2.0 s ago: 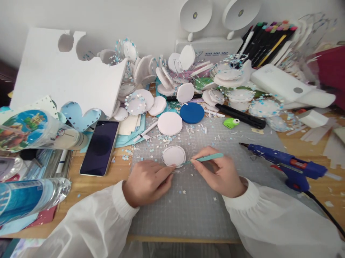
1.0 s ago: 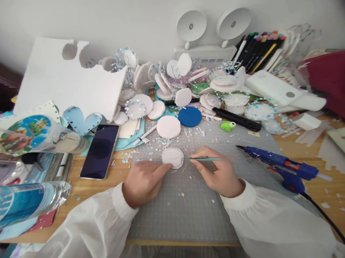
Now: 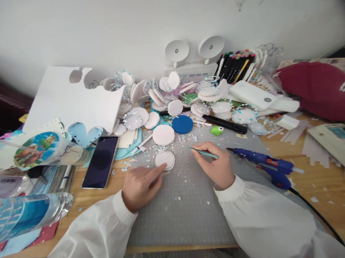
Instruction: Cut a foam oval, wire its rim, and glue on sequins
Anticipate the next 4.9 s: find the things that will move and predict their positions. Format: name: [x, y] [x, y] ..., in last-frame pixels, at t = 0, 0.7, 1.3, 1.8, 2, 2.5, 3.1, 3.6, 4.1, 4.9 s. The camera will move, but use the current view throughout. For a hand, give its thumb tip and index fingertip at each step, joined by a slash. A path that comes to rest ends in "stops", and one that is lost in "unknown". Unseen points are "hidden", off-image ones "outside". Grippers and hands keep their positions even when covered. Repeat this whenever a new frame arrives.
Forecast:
white foam oval with wire rim: [165, 160] [165, 160] [165, 160] [165, 160] [165, 160] [165, 160] [165, 160] [165, 160] [161, 165] [155, 176]
teal tweezers: [204, 153] [201, 152] [208, 152] [202, 152] [209, 154] [198, 177] [199, 177] [210, 154] [199, 151] [185, 184]
left hand: [160, 174]/[166, 166] [155, 187]/[171, 177] [167, 190]/[174, 196] [163, 183]/[168, 198] [166, 181]/[172, 192] [170, 185]/[175, 187] [170, 191]/[175, 196] [159, 174]/[155, 183] [154, 165]/[158, 163] [139, 157]/[147, 155]
right hand: [194, 151]/[194, 152] [193, 150]/[193, 151] [196, 150]/[198, 151] [193, 150]/[194, 152] [197, 153]/[200, 155] [190, 180]/[193, 181] [190, 178]/[195, 179] [199, 152]/[203, 152] [190, 150]/[192, 150] [178, 181]/[170, 180]

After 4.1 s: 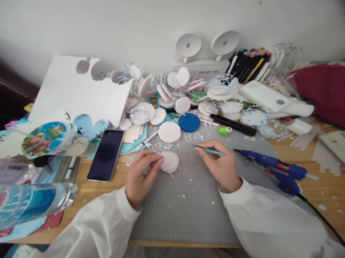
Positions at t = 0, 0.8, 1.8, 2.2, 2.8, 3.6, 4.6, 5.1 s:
white foam oval with wire rim: [169, 162] [165, 173] [173, 158] [153, 143] [163, 150] [174, 163] [173, 159] [173, 159]
teal tweezers: [208, 150] [193, 182] [201, 172] [238, 152] [214, 153] [201, 156] [202, 176] [201, 177]
left hand: [160, 161]/[165, 160] [147, 152]/[154, 150] [167, 175]/[162, 152] [153, 157]/[136, 140] [160, 163]/[147, 143] [168, 171]/[168, 154] [172, 184]/[172, 172] [170, 180]/[175, 178]
right hand: [198, 149]/[199, 149] [186, 179]/[177, 177] [192, 183]/[184, 175] [218, 141]/[210, 139] [206, 147]/[204, 153] [191, 154]/[191, 153] [194, 175]/[199, 176] [191, 177]/[197, 177]

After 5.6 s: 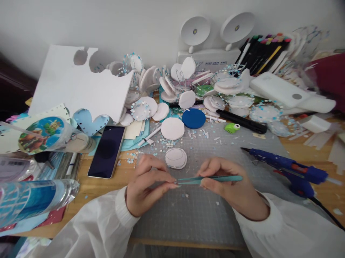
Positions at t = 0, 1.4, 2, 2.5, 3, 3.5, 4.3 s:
teal tweezers: [209, 180] [210, 177] [208, 185] [213, 186] [213, 184] [214, 185] [231, 162]
tiny light blue sequin: [176, 182] [175, 177] [175, 178] [177, 181] [178, 183] [178, 184] [204, 159]
left hand: [174, 185]/[175, 181] [171, 177]/[173, 176] [172, 179]/[175, 179] [174, 182]/[177, 182] [177, 183]/[178, 184] [178, 185]/[178, 186] [159, 170]/[160, 180]
right hand: [200, 180]/[207, 181] [200, 177]/[206, 177] [198, 188]/[202, 188] [201, 184]/[205, 189] [203, 184]/[210, 186] [204, 186]/[209, 187] [228, 160]/[233, 164]

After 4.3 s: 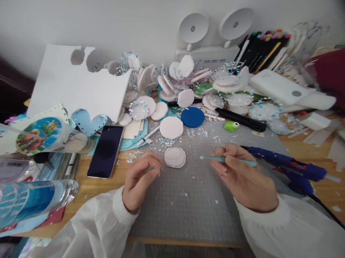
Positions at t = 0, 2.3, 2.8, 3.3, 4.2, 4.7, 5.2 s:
teal tweezers: [229, 161] [195, 243] [162, 252] [172, 213] [173, 205] stops
blue hot glue gun: [289, 166] [289, 166] [289, 166] [267, 165] [228, 162] stops
tiny light blue sequin: [202, 158] [185, 222] [157, 189] [175, 175] [180, 174] stops
left hand: [157, 170]/[158, 179] outside [165, 221]/[170, 245] [181, 192]/[175, 212] [183, 188]/[175, 213] stops
right hand: [226, 158]/[230, 162] outside [292, 194]/[317, 187] unknown

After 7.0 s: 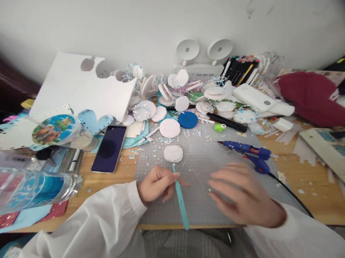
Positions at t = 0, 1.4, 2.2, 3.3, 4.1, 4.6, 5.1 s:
white foam oval with wire rim: [173, 153] [175, 153] [175, 153] [175, 153] [180, 155] [177, 150] [177, 148]
teal tweezers: [180, 197] [205, 159] [203, 162] [203, 158] [207, 174] [214, 166] [228, 167]
tiny light blue sequin: [174, 164] [185, 156] [183, 158] hidden hidden hidden hidden
left hand: [181, 172]/[172, 202] [172, 166]/[181, 161] [171, 168]/[179, 163] [171, 171]/[183, 163] [172, 167]/[179, 158] [172, 163]/[176, 160] [171, 163]/[176, 158]
right hand: [218, 191]/[214, 187] [197, 159]/[202, 161] [196, 163]/[198, 166] [196, 158]/[198, 161] [199, 176]/[205, 180] [206, 166]/[215, 169] [233, 158]/[237, 159]

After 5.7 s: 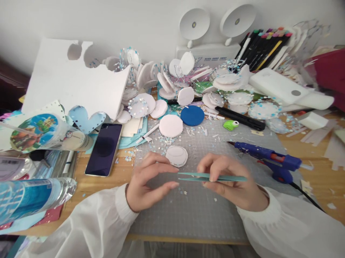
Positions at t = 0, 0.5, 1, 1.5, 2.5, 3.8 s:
teal tweezers: [211, 178] [207, 187] [235, 167] [207, 198] [220, 196] [183, 190]
left hand: [176, 185]/[179, 173] [180, 196]/[174, 193] [165, 184]/[158, 193] [164, 196]/[156, 190] [181, 183]/[182, 182] [187, 190]/[175, 214]
right hand: [206, 184]/[213, 184] [204, 197]/[210, 197] [227, 169]/[232, 166] [200, 197]/[203, 208] [210, 193]/[225, 208] [196, 222]/[190, 225]

